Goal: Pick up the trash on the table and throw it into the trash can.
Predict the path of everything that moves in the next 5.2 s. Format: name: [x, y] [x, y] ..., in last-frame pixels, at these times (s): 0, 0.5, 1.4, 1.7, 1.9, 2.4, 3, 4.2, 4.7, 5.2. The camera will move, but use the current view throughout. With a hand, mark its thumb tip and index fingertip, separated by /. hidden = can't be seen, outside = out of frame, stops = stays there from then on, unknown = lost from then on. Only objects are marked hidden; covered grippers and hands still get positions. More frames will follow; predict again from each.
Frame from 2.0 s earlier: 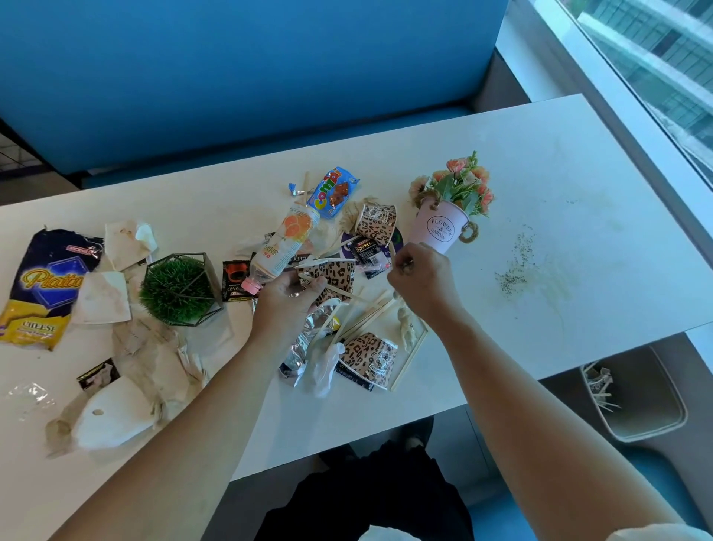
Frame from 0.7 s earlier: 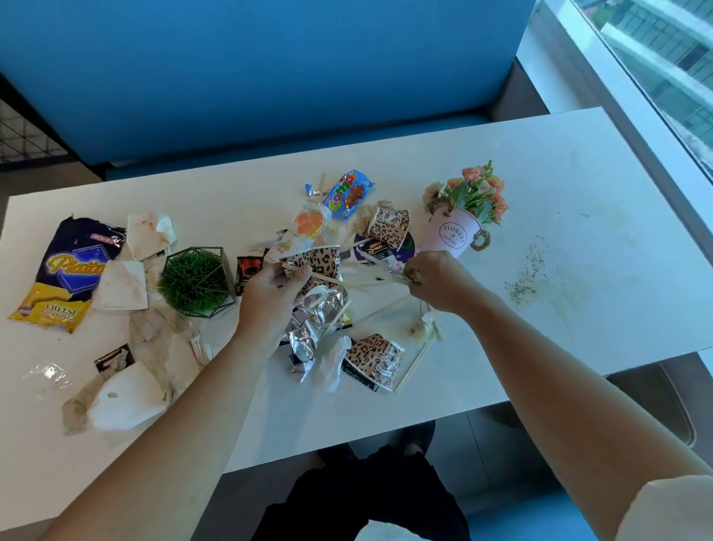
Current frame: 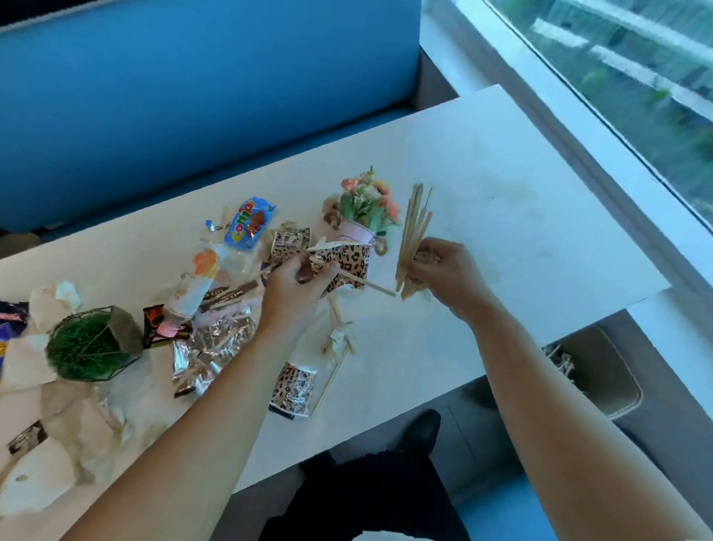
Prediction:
leopard-print paper cup: [341, 264] [577, 278] [607, 355] hidden hidden hidden hidden hidden hidden hidden
bundle of wooden stirrers: [412, 242] [604, 296] [569, 375] [561, 371] stops
leopard-print paper cup: [293, 388] [293, 388] [293, 388] [293, 388] [293, 388] [293, 388] [293, 388] [262, 319] [215, 321] [200, 326]
black coffee sachet: [282, 412] [282, 412] [282, 412] [282, 412] [282, 412] [282, 412] [282, 412] [282, 412] [268, 380] [285, 350]
left hand: [338, 264]/[333, 260] [575, 272]/[565, 264] [619, 364]/[597, 338] [649, 356]/[632, 329] [658, 340]/[647, 316] [441, 302]/[435, 280] [245, 364]/[243, 338] [247, 328]/[253, 330] [214, 335]/[204, 325] [201, 337]/[188, 328]
right hand: [406, 267]/[405, 261] [615, 306]/[613, 299] [611, 389]/[620, 373] [626, 374]/[623, 356] [633, 359]/[628, 338] [490, 322]/[487, 296] [283, 403]/[302, 352] [262, 333]/[276, 333] [276, 403]/[279, 358] [300, 370]/[305, 355]

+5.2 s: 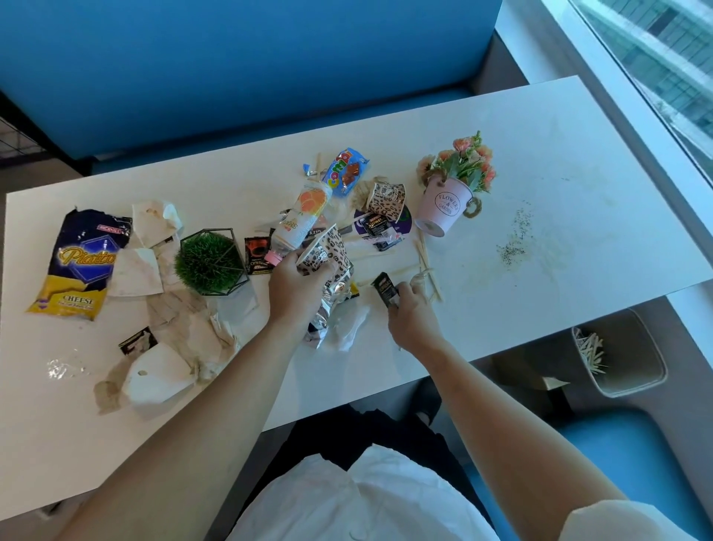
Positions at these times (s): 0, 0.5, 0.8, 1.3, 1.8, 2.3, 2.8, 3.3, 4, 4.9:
leopard-print paper cup: [324, 254] [331, 258] [331, 261] [362, 268] [374, 263] [369, 264] [361, 262] [355, 254] [354, 250] [389, 262]
black coffee sachet: [385, 289] [371, 255] [365, 259] [359, 268] [376, 276] [371, 278] [358, 272] [350, 262] [344, 255] [382, 269]
few wooden stirrers with crumpled paper: [424, 279] [424, 279] [424, 279] [424, 279] [423, 278] [424, 263] [424, 257] [417, 256] [418, 258] [433, 267]
left hand: [334, 262]/[322, 252] [340, 256]/[330, 273] [333, 249]/[335, 270] [374, 263]/[358, 263] [376, 270]/[366, 272] [374, 273]/[360, 272] [360, 270]/[350, 270] [354, 261]/[347, 256] [352, 258]/[344, 252] [386, 270]/[378, 267]
right hand: [396, 309]/[398, 297] [373, 261]/[372, 264] [369, 271]/[362, 271] [368, 282]/[369, 256] [423, 282]/[439, 275] [426, 282]/[425, 272] [428, 284]/[427, 268] [427, 269]/[424, 259] [428, 270]/[425, 263] [428, 283]/[439, 285]

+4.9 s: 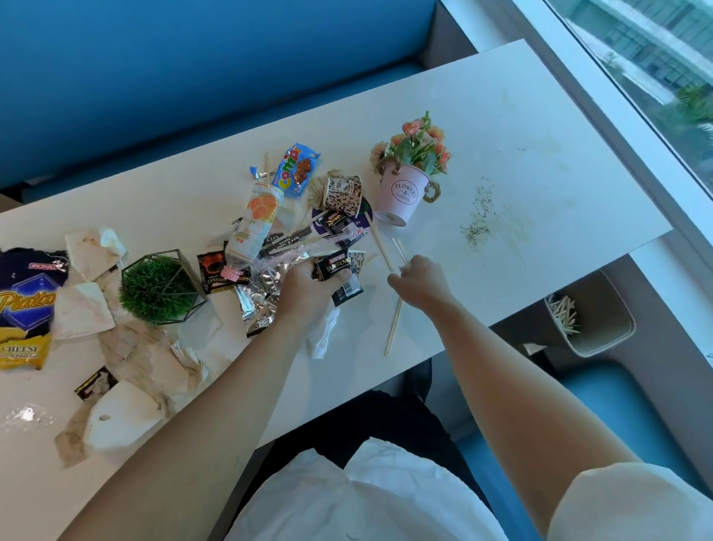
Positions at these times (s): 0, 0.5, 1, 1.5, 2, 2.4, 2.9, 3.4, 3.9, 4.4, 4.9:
leopard-print paper cup: [351, 262] [360, 271] [342, 262] [338, 252] [333, 252] [343, 250] [473, 242] [651, 254] [646, 289] [615, 298] [629, 292]
black coffee sachet: [339, 276] [342, 281] [329, 274] [326, 267] [322, 269] [326, 267] [426, 254] [581, 260] [597, 296] [575, 301] [567, 302]
few wooden stirrers with crumpled paper: [399, 259] [382, 285] [379, 269] [383, 244] [376, 241] [390, 243] [496, 231] [681, 259] [657, 291] [612, 307] hidden
left hand: [348, 271]/[340, 270] [355, 277]/[345, 276] [337, 269]/[328, 268] [334, 261]/[327, 260] [329, 263]/[323, 260] [336, 261]/[328, 261] [451, 252]/[444, 243] [625, 258]/[614, 248] [634, 293]/[624, 283] [614, 297]/[590, 277] [651, 258]/[637, 231]
right hand: [395, 276]/[406, 277] [396, 309]/[399, 305] [389, 286]/[395, 289] [385, 258]/[394, 255] [392, 262]/[390, 263] [396, 262]/[401, 266] [498, 254]/[488, 250] [654, 265]/[635, 277] [634, 297]/[620, 304] [609, 308]/[602, 306] [661, 267]/[668, 246]

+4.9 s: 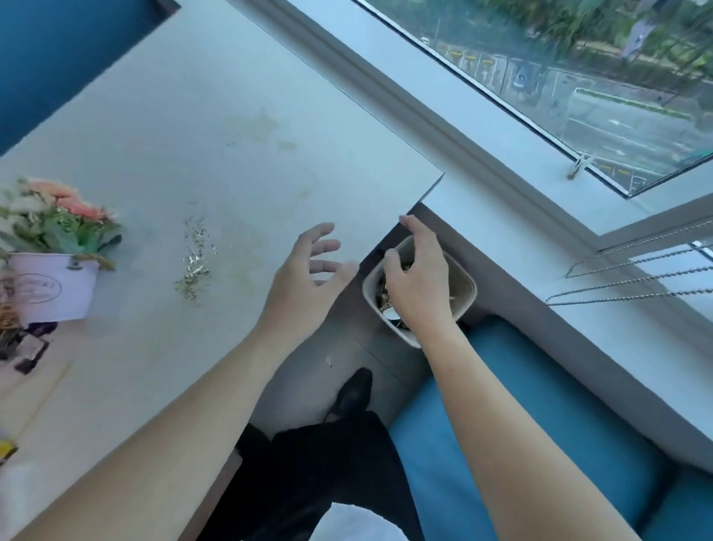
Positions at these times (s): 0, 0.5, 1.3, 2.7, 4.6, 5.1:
leopard-print paper cup: [382, 294] [315, 322] hidden hidden hidden hidden
leopard-print paper cup: outside outside outside outside [176, 300] [339, 279]
plastic bottle with pink cap: outside outside outside outside [250, 287] [461, 268]
left hand: [354, 260]/[335, 225] [113, 348]/[73, 306] outside outside [152, 302]/[139, 248] unknown
right hand: [395, 253]/[402, 219] [137, 321]/[136, 258] outside outside [202, 307]/[234, 283] [444, 265]/[465, 261]

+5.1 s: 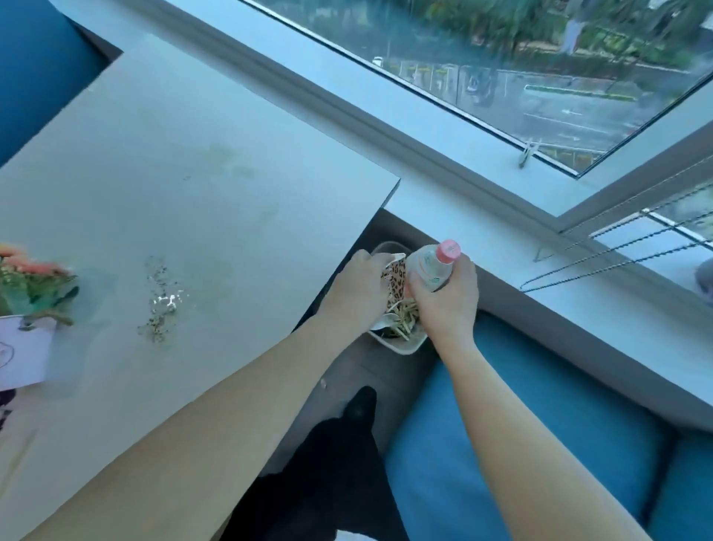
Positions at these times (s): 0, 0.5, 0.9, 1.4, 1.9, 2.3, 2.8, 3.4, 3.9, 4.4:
leopard-print paper cup: [312, 298] [388, 276] [390, 281] [387, 278] [381, 286] [381, 286] [381, 286] hidden hidden hidden
plastic bottle with pink cap: [430, 268] [412, 271] [407, 276] [403, 268] [396, 279] stops
right hand: [412, 267]/[432, 260] [405, 278]/[419, 263] [413, 290]/[418, 279] [408, 283]/[418, 265] [402, 271]/[408, 255] [272, 299]/[268, 276] [60, 454]/[46, 425] outside outside outside

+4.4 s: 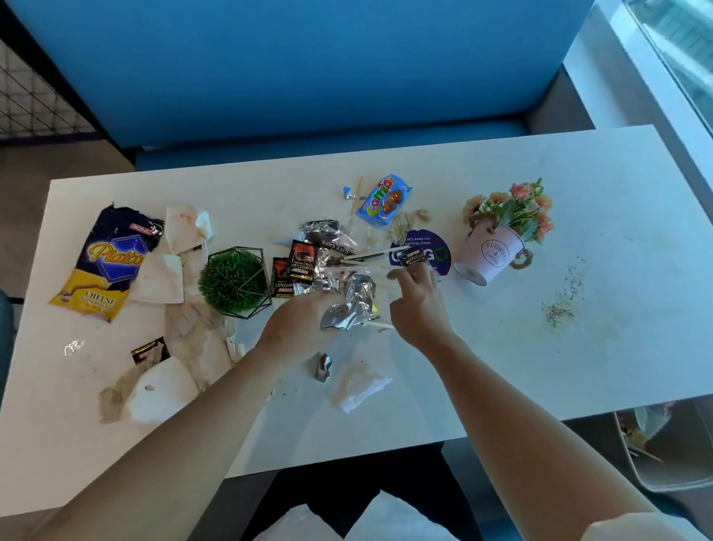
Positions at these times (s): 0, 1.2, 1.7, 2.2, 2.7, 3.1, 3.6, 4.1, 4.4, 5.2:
black coffee sachet: [413, 258] hidden [422, 309] stops
small purple and silver wrapper: hidden [310, 273] [328, 254] [342, 250] [355, 247] [365, 245] [333, 245] [331, 247] [331, 236] [524, 277]
wrapped straw with wooden stirrers: [368, 259] [364, 268] [402, 235] [415, 237] [428, 249] [414, 246] [397, 219] [390, 213] [396, 215] [617, 292]
small clear plastic cup: [373, 238] [373, 238] [373, 238] [376, 242] [379, 247] [382, 251] [347, 266] [348, 264] [347, 246] [524, 302]
crumpled brown tissue: [401, 224] [401, 224] [401, 224] [401, 224] [401, 224] [401, 224] [413, 222] [404, 228] [410, 228] [565, 281]
left hand: [337, 327]/[345, 296] [317, 275]/[315, 280] [323, 257]/[337, 241] [400, 268]/[369, 246] [396, 271]/[378, 251] [383, 256]/[373, 235] [341, 257]/[326, 260] [344, 257]/[338, 257] [346, 245]/[341, 248] [541, 297]/[538, 295]
right hand: [408, 308]/[396, 279] [398, 283]/[387, 271] [411, 259]/[408, 260] [435, 264]/[430, 256] [441, 269]/[444, 274] [430, 268]/[424, 272] [411, 239]/[417, 236] [402, 225]/[409, 228] [412, 232]/[414, 233] [605, 305]/[605, 316]

